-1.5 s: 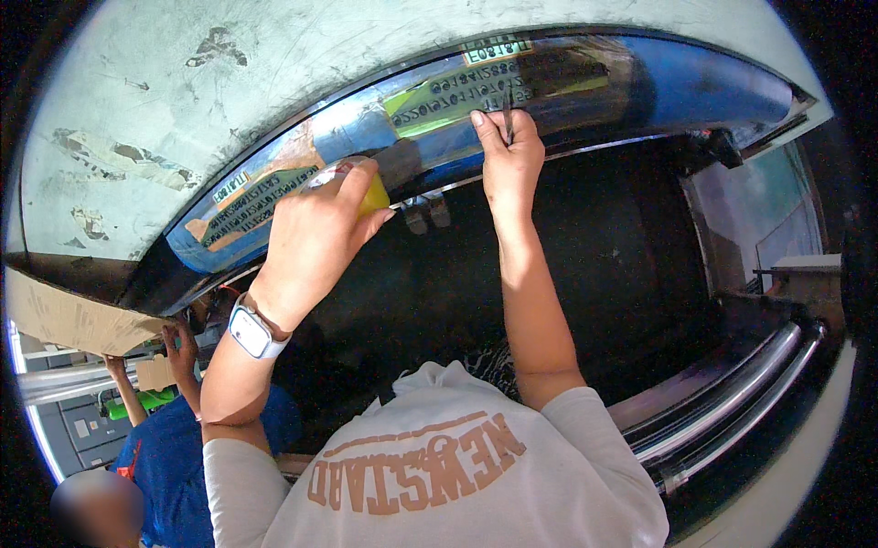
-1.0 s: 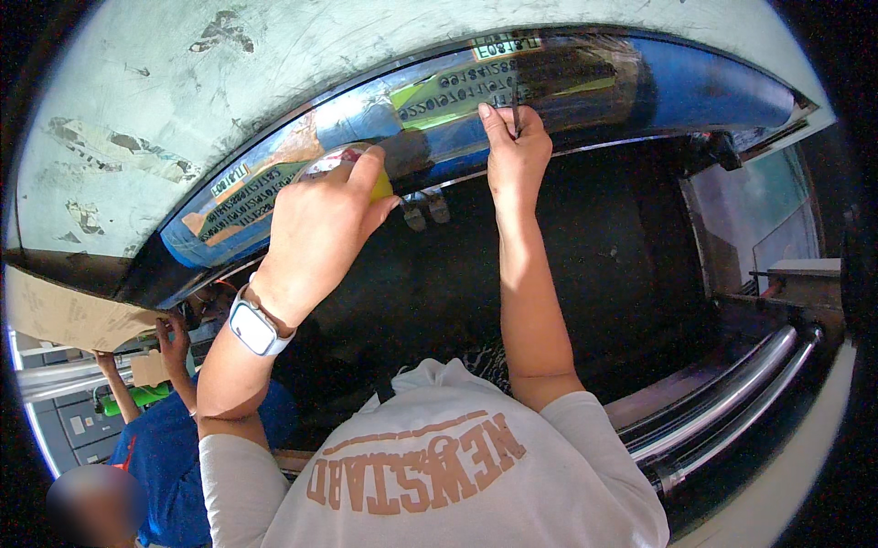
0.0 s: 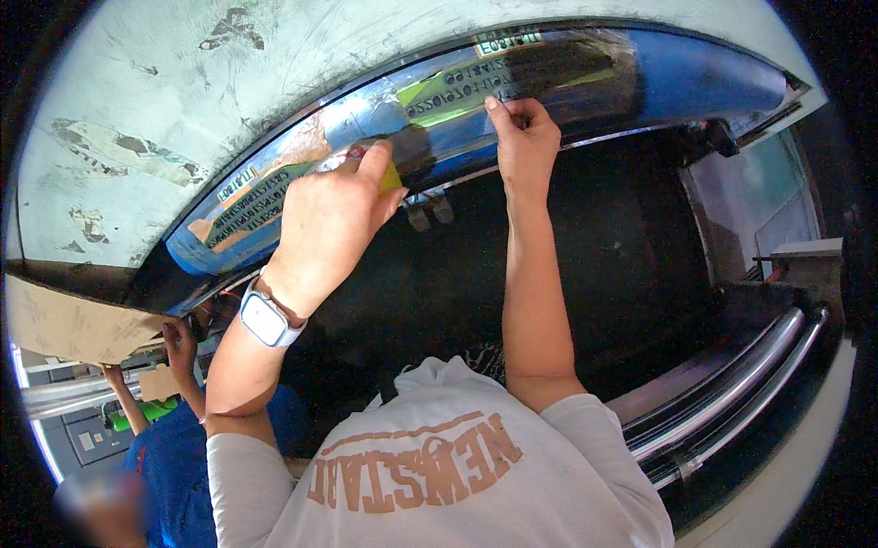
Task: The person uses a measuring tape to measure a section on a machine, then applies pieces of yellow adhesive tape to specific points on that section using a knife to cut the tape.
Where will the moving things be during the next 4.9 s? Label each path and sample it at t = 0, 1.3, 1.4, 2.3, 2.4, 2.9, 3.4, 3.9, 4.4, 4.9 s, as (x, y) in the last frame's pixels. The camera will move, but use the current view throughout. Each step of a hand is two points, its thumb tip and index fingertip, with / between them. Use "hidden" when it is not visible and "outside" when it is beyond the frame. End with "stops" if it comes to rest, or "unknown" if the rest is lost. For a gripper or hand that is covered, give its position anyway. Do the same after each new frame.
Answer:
yellow adhesive tape roll: (359, 169) (339, 175) (340, 175) (339, 172) (340, 171) (340, 170) (339, 171) (350, 180) (351, 189) (356, 171)
flat metal knife blade: (520, 111) (514, 101) (514, 100) (517, 97) (517, 97) (509, 99) (523, 98) (541, 123) (498, 157) (468, 176)
left hand: (399, 193)/(391, 146) (403, 191)/(431, 122) (404, 185)/(434, 121) (404, 177)/(430, 119) (405, 176)/(431, 119) (406, 177)/(431, 120) (409, 171)/(432, 116) (409, 174)/(432, 120) (402, 195)/(419, 143) (408, 198)/(382, 160)
right hand: (487, 101)/(499, 115) (482, 103)/(498, 116) (482, 103)/(498, 116) (480, 102)/(499, 115) (474, 104)/(500, 115) (467, 110)/(506, 107) (485, 110)/(522, 111) (521, 103)/(478, 107) (475, 134)/(445, 130) (445, 153)/(424, 145)

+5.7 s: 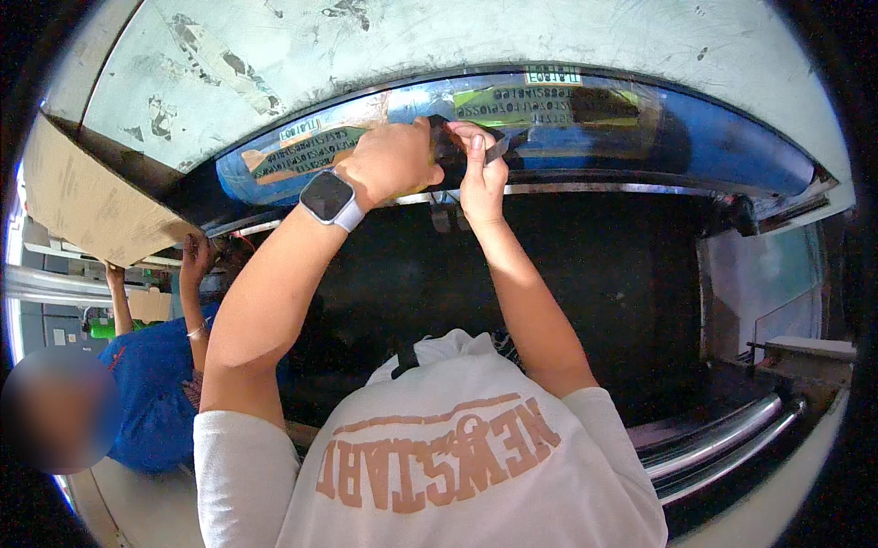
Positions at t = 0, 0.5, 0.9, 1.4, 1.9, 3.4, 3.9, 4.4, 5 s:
yellow adhesive tape roll: (407, 160) (401, 167) (403, 167) (404, 163) (353, 218) (422, 287) (471, 288) (482, 293) (451, 292)
flat metal knife blade: (498, 148) (490, 162) (448, 156) (491, 112) (446, 126) (426, 193) (510, 180) (527, 167) (521, 178)
left hand: (429, 167)/(412, 137) (426, 166)/(414, 138) (427, 163)/(415, 136) (429, 172)/(417, 140) (377, 202)/(368, 177) (436, 282)/(428, 262) (489, 281)/(478, 260) (503, 287)/(493, 263) (472, 289)/(469, 262)
right hand: (476, 136)/(457, 131) (475, 179)/(487, 181) (452, 172)/(465, 185) (488, 130)/(473, 142) (440, 139)/(419, 138) (445, 183)/(426, 167) (528, 174)/(510, 157) (549, 166)/(543, 150) (536, 177)/(538, 171)

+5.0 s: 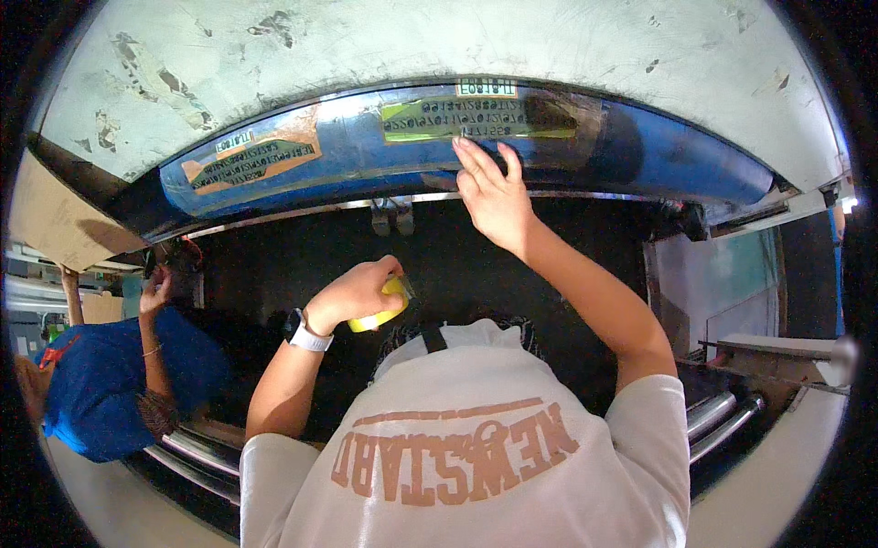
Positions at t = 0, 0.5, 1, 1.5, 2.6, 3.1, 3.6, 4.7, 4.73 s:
yellow adhesive tape roll: (380, 304) (369, 312) (438, 313) (455, 335) (493, 323) (432, 346) (430, 351) (424, 317) (425, 315)
flat metal knife blade: (451, 190) (450, 185) (470, 183) (505, 196) (605, 253) (755, 141) (716, 77) (725, 102) (724, 116)
left hand: (401, 302)/(399, 274) (388, 310)/(385, 283) (456, 304)/(446, 281) (466, 327)/(457, 308) (499, 318)/(487, 292) (437, 345)/(435, 318) (437, 350)/(427, 323) (421, 301)/(419, 291) (420, 301)/(419, 290)
right hand: (466, 189)/(469, 183) (471, 193)/(475, 188) (500, 179)/(499, 174) (523, 189)/(522, 179) (590, 243)/(591, 239) (745, 105)/(720, 81) (703, 49)/(682, 31) (705, 67)/(686, 53) (698, 73)/(676, 61)

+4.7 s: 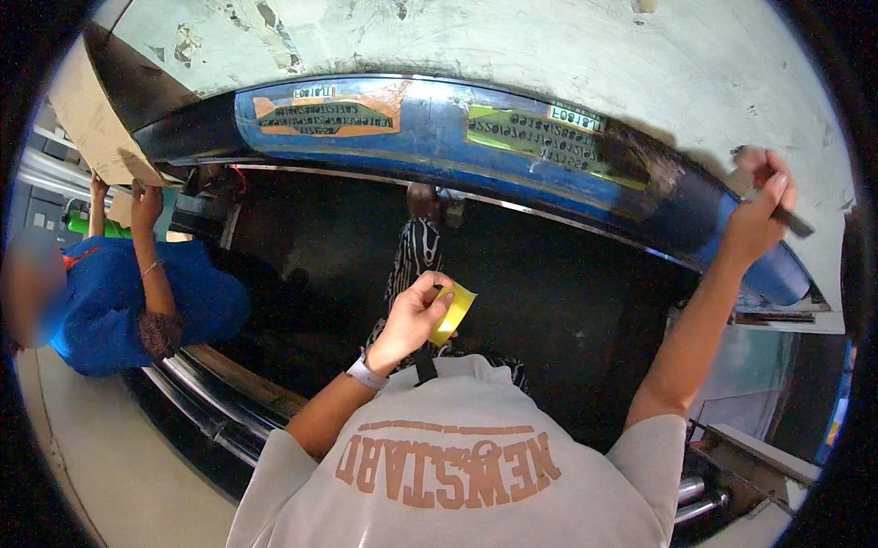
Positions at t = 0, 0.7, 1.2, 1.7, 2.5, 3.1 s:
yellow adhesive tape roll: (450, 314) (443, 311) (444, 303) (445, 301) (465, 320) (470, 331)
flat metal knife blade: (782, 215) (474, 297) (468, 293) (466, 290) (502, 300) (515, 311)
left hand: (450, 299)/(452, 288) (447, 298)/(453, 284) (443, 299)/(452, 281) (448, 302)/(448, 292) (467, 314)/(479, 292) (474, 326)/(484, 309)
right hand: (771, 166)/(754, 148) (455, 303)/(462, 288) (463, 300)/(469, 285) (466, 297)/(475, 290) (482, 305)/(499, 305) (490, 316)/(499, 315)

